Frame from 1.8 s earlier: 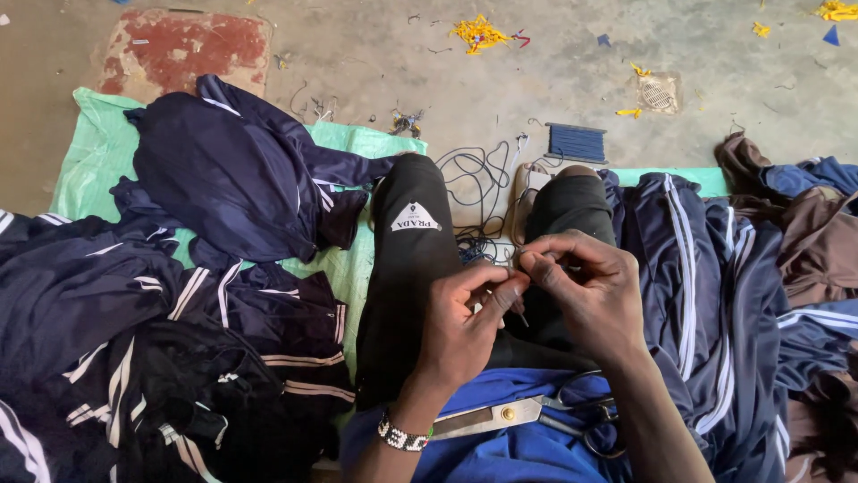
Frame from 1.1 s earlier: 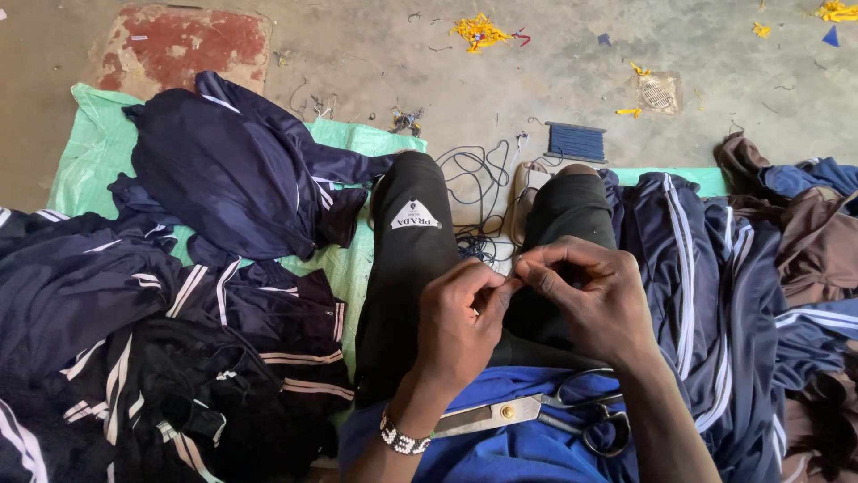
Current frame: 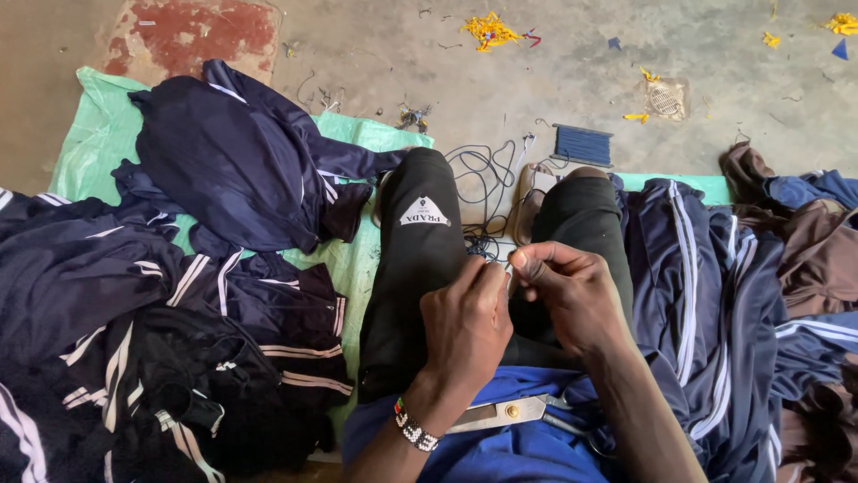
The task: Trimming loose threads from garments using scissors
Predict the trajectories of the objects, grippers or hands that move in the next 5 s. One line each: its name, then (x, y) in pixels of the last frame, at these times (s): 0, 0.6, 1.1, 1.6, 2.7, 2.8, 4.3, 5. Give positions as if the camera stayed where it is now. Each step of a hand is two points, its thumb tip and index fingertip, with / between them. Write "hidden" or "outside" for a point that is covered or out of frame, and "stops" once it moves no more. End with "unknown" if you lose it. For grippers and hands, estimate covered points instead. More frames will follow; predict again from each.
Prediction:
navy track pants with white stripes: (21, 419) (21, 419) (21, 419) (21, 419) (21, 419) (21, 419) (8, 410) (167, 288)
long metal threading needle: (509, 267) (508, 271) (477, 267) hidden (471, 266) (479, 263) hidden (598, 219)
thin navy drawstring cord: (484, 199) (483, 196) (469, 182) (467, 195) (463, 206) (466, 207) hidden (506, 210)
left hand: (506, 270)/(500, 294) (508, 270)/(499, 298) (507, 274)/(508, 239) (503, 263)/(504, 250) (469, 278)/(473, 270) (475, 279)/(477, 270) (122, 434)/(111, 421) (218, 89)/(237, 86)
right hand: (513, 260)/(511, 264) (521, 261)/(518, 265) (516, 265)/(514, 261) (553, 238)/(551, 205) (542, 242)/(527, 220) (496, 276)/(492, 242) unknown

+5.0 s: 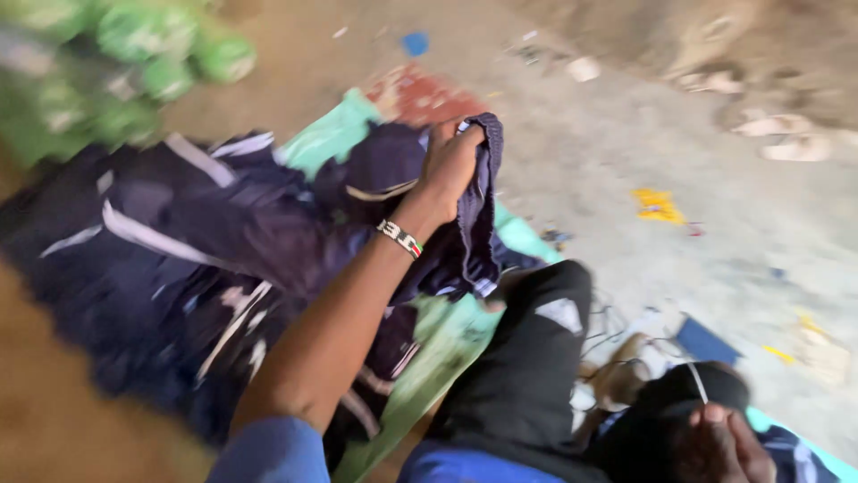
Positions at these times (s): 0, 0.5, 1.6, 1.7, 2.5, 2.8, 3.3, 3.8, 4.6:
navy track pants with white stripes: (355, 235) (600, 280) (675, 415) (673, 409) (670, 408) (663, 417) (650, 429) (625, 419) (625, 397)
long metal threading needle: (698, 385) (686, 283) (805, 386) (804, 402) (699, 431) (668, 420) (700, 441) hidden hidden
thin navy drawstring cord: (606, 329) hidden (605, 296) stops
left hand: (480, 132)/(492, 135) (576, 200)/(603, 187) (615, 389)/(664, 396) (638, 392)/(660, 388) (630, 405)/(671, 387) (640, 417)/(681, 402) (636, 432)/(673, 429) (613, 410)/(626, 397) (573, 380)/(605, 372)
right hand: (719, 413)/(696, 419) (650, 348)/(687, 332) (779, 404)/(807, 442) (802, 437)/(774, 472) (736, 470)/outside (710, 444)/outside (658, 434)/(657, 383) (608, 400)/(599, 377) (640, 392)/(647, 399)

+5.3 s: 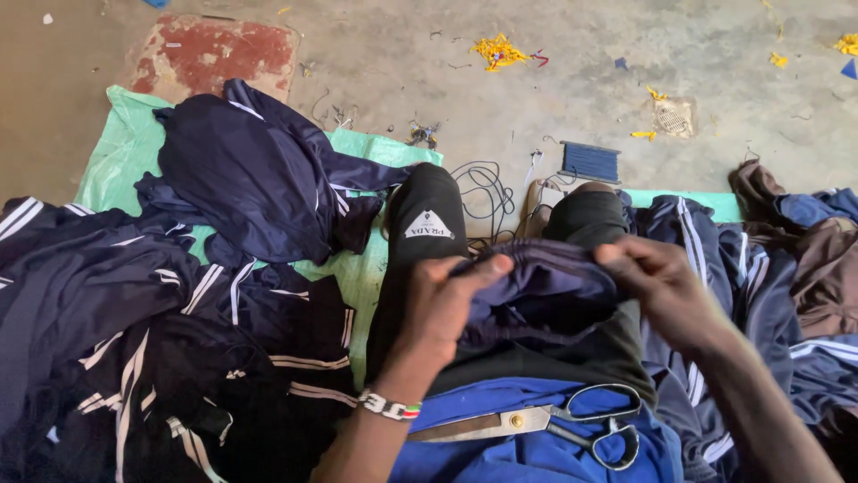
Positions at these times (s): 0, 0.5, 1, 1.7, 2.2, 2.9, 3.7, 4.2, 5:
navy track pants with white stripes: (539, 293) (567, 288) (551, 286) (551, 281) (549, 282) (580, 267) (610, 286) (568, 286) (559, 302)
left hand: (510, 264)/(485, 289) (542, 269)/(538, 273) (497, 271)/(527, 254) (504, 272)/(529, 256) (568, 277)/(560, 284) (568, 225)/(583, 236) (587, 253)/(581, 245) (523, 266)/(538, 256) (561, 282)/(562, 280)
right hand: (606, 250)/(596, 277) (607, 258)/(608, 262) (594, 260)/(596, 263) (594, 244)/(615, 253) (587, 229)/(562, 262) (610, 262)/(623, 253) (624, 251)/(632, 230) (605, 249)/(608, 255) (584, 259)/(595, 273)

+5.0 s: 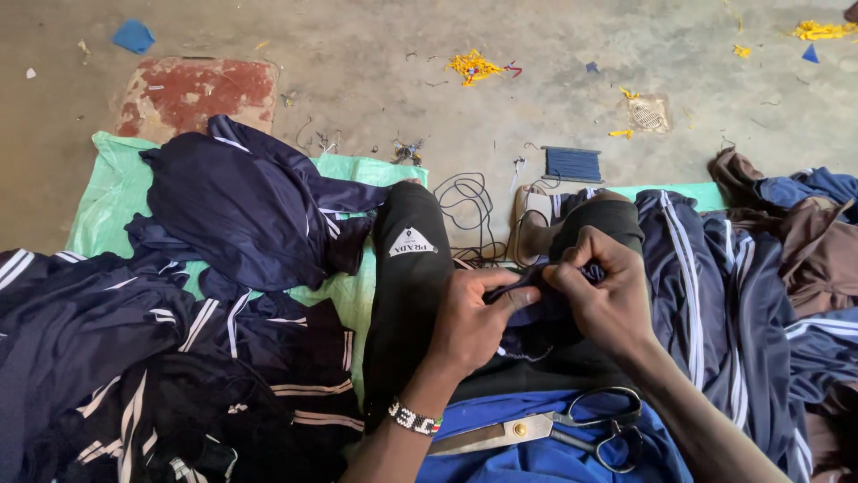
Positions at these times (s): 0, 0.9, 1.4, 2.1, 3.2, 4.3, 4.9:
navy track pants with white stripes: (536, 309) (535, 286) (550, 269) (521, 294) (523, 299) (558, 284) (551, 279)
left hand: (535, 289)/(536, 287) (503, 249)/(510, 281) (489, 261)/(486, 324) (460, 282)/(482, 265) (517, 276)/(522, 278) (526, 243)/(556, 257) (517, 243)/(515, 232)
right hand: (557, 264)/(569, 276) (561, 278)/(589, 273) (647, 293)/(632, 180) (555, 262)/(558, 252) (533, 258)/(538, 269) (610, 246)/(611, 213) (592, 228)/(604, 248)

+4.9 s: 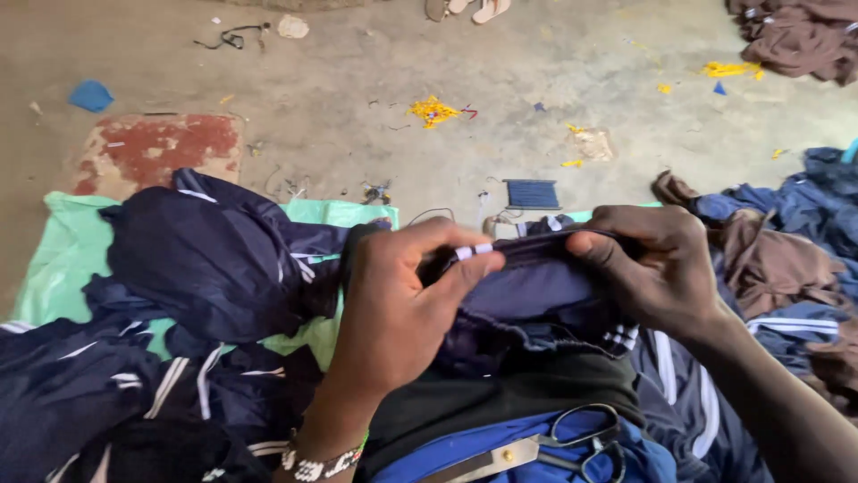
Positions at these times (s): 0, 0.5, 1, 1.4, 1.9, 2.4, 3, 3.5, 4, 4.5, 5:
navy track pants with white stripes: (534, 295) (516, 307) (523, 326) (525, 314) (551, 317) (537, 323) (532, 321) (529, 290) (529, 292) (531, 315) (530, 318)
left hand: (498, 263)/(497, 252) (449, 299)/(476, 271) (514, 290)/(515, 301) (489, 307)/(499, 294) (544, 310)/(539, 314) (507, 332)/(530, 302) (524, 289)/(507, 334) (501, 276)/(513, 306) (447, 289)/(466, 336) (511, 283)/(509, 278) (498, 313)/(509, 304)
right hand: (569, 246)/(582, 264) (543, 265)/(547, 255) (504, 314)/(500, 275) (550, 274)/(558, 275) (564, 298)/(574, 288) (533, 295)/(548, 284) (547, 274)/(523, 278) (590, 277)/(581, 260) (676, 245)/(654, 201) (532, 266)/(527, 249) (551, 279)/(556, 277)

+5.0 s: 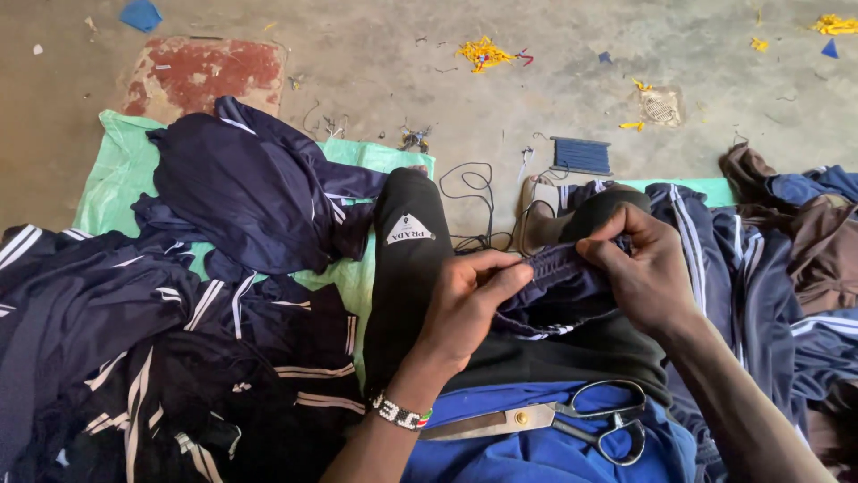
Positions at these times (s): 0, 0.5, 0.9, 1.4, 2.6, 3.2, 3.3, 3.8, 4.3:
navy track pants with white stripes: (556, 288) (547, 241) (539, 307) (566, 283) (552, 272) (543, 295) (539, 289) (496, 242) (495, 269)
long metal threading needle: hidden hidden hidden hidden hidden hidden (440, 243) (560, 175) (771, 227)
thin navy drawstring cord: (471, 201) (471, 201) (471, 201) (471, 201) (471, 201) (478, 221) (477, 220) (539, 162) (461, 189)
left hand: (524, 280)/(537, 272) (563, 235)/(534, 194) (521, 227)/(529, 262) (547, 276)/(544, 274) (555, 320)/(578, 287) (453, 246)/(456, 252) (442, 248)/(443, 246) (432, 193)/(416, 196) (251, 225)/(216, 230)
right hand: (581, 249)/(587, 248) (580, 224)/(573, 238) (546, 227)/(520, 210) (643, 186)/(634, 197) (582, 282)/(612, 266) (622, 293)/(650, 289) (605, 296)/(635, 298) (542, 243)/(562, 226) (803, 205)/(808, 215)

